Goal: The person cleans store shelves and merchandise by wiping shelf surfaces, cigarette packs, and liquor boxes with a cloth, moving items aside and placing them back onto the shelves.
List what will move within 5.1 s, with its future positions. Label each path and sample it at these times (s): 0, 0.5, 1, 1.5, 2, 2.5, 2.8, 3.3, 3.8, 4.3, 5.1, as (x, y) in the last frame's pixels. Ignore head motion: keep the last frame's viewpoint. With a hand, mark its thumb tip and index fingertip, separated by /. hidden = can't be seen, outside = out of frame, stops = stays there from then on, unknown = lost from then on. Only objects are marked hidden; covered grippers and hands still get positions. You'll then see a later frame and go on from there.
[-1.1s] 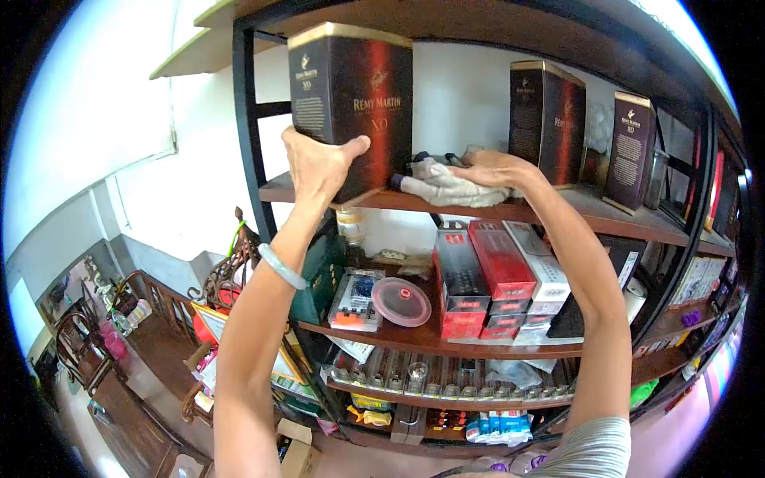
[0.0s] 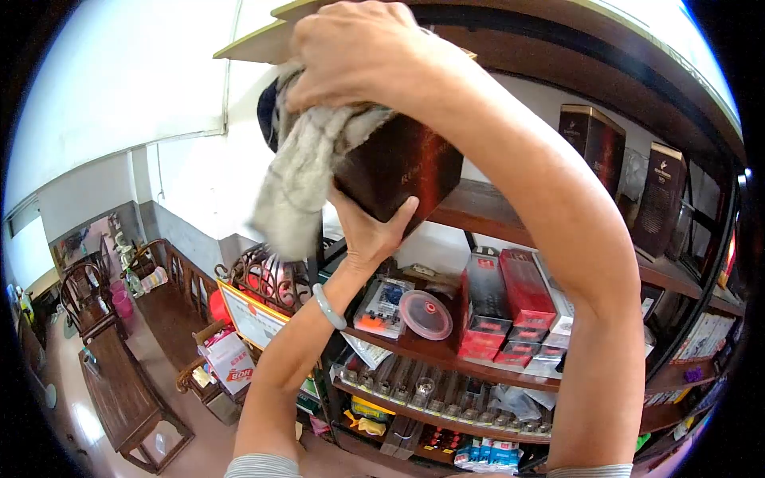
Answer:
dark Rémy Martin XO box: (394, 161) (408, 138) (414, 133) (470, 134) (460, 134) (447, 127) stops
dark Rémy Martin XO box: (593, 146) (593, 146) (593, 146) (593, 146) (593, 146) (593, 146) (593, 146) (622, 194) (593, 165) (621, 159) (594, 167)
gray and navy cloth: (305, 155) (403, 42) (543, 187) (625, 251) (619, 253) (639, 249) (627, 252) (623, 253) (623, 253) (667, 120) (629, 124)
left hand: (413, 202)/(347, 168) (421, 186)/(348, 149) (431, 167)/(372, 136) (483, 159)/(429, 139) (478, 154)/(427, 135) (570, 163)/(509, 134) (600, 180)/(545, 152) (583, 168)/(552, 160) (543, 163)/(513, 140) (557, 182)/(517, 123) (552, 175)/(507, 123)
right hand: (311, 97)/(316, 56) (451, 23)/(466, 22) (556, 168)/(571, 169) (647, 223)/(648, 226) (636, 234)/(644, 239) (666, 233)/(659, 234) (643, 235)/(649, 242) (639, 232)/(646, 238) (639, 230)/(647, 237) (688, 90)/(684, 97) (628, 87)/(642, 95)

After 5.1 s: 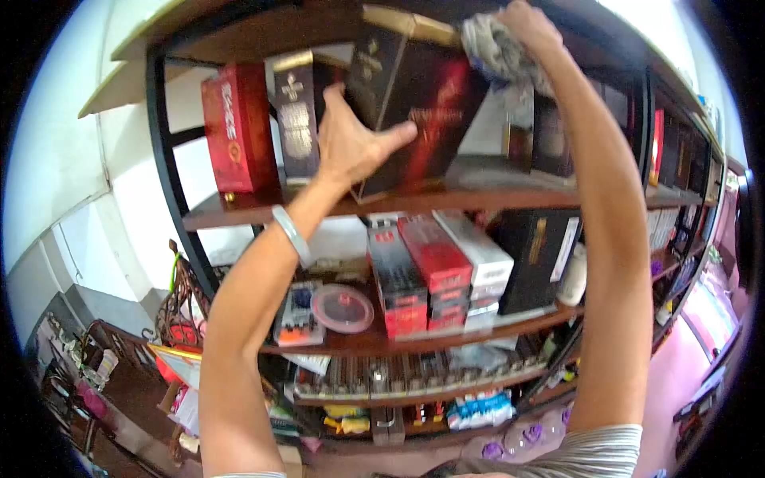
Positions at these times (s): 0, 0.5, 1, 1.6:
dark Rémy Martin XO box: (412, 105) (368, 120) (356, 101) (364, 114)
gray and navy cloth: (498, 51) (489, 119) (396, 144) (367, 116)
left hand: (408, 130)/(345, 90) (377, 120)/(314, 110) (374, 122)/(309, 113) (305, 107)/(324, 102)
right hand: (491, 13)/(511, 19) (499, 66)/(513, 85) (402, 129)/(426, 120) (371, 121)/(373, 102)

